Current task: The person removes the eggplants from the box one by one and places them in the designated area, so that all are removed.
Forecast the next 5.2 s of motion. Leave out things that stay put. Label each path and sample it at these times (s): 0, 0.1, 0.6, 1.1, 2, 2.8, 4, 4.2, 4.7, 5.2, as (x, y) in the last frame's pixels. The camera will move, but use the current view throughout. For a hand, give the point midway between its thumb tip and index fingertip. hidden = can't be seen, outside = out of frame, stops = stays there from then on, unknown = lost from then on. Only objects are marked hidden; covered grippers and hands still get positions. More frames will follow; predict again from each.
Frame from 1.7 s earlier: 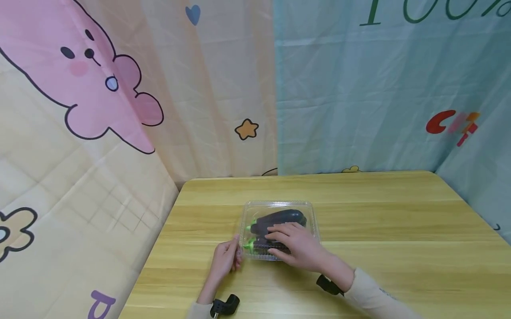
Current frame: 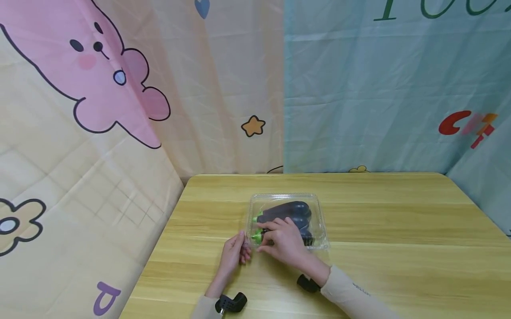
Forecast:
left hand: (244, 241) (245, 241) (245, 243) (247, 248) stops
right hand: (259, 252) (259, 251) (259, 249) (260, 247) (260, 241) (254, 250) (254, 240) (254, 239) (254, 245) (265, 250)

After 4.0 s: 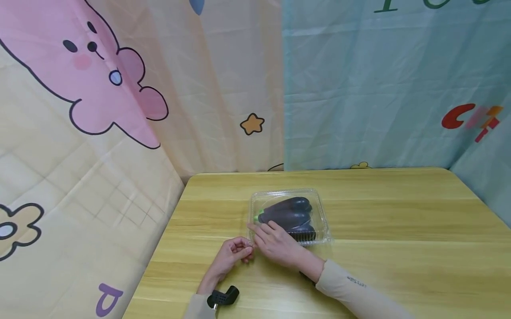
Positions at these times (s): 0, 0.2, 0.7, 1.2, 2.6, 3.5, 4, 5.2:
left hand: (251, 251) (251, 251) (251, 251) (250, 250) (249, 248) (286, 248) (296, 247) (295, 247)
right hand: (255, 240) (255, 239) (255, 245) (266, 249) (307, 249) (312, 250) (313, 247) (311, 241)

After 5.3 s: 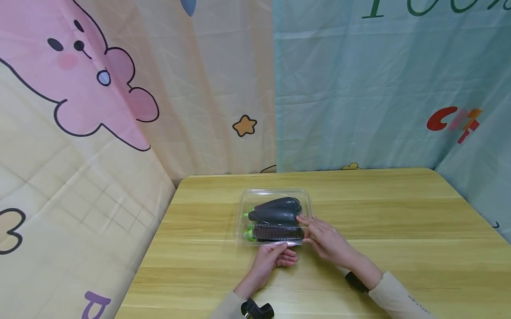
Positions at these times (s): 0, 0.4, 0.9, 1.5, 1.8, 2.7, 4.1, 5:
right hand: (303, 241) (304, 240) (305, 240) (304, 242) (305, 245) (311, 248) (308, 242) (302, 228)

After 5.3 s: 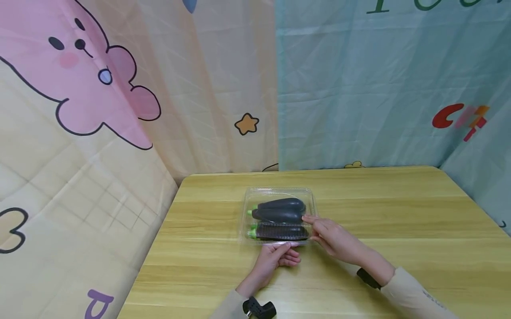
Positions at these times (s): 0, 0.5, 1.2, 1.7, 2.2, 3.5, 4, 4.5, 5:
left hand: (293, 246) (277, 245) (243, 231) stops
right hand: (311, 238) (313, 242) (314, 241) (312, 235) (313, 191) (307, 187) (308, 189) stops

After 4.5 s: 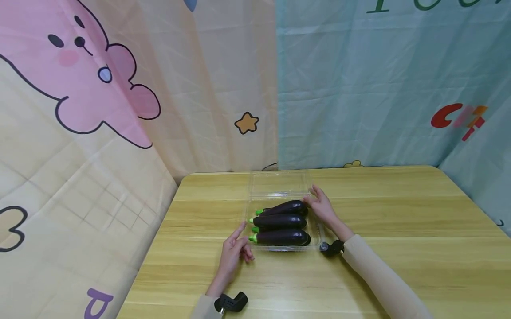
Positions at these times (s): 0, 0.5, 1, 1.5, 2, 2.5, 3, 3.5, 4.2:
right hand: (309, 190) (310, 191) (311, 189) (294, 193) (280, 232) (280, 240) (281, 240) (281, 239) (283, 237)

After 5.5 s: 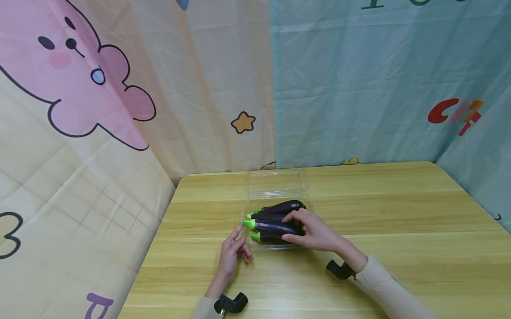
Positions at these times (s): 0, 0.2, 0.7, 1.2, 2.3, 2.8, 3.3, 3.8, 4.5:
purple eggplant with green stem: (278, 229) (278, 228) (277, 226) (278, 224) (299, 200) (316, 192) (327, 194) (327, 202) (327, 205)
right hand: (282, 232) (281, 232) (280, 230) (282, 228) (300, 206) (317, 195) (326, 194) (327, 200) (327, 202)

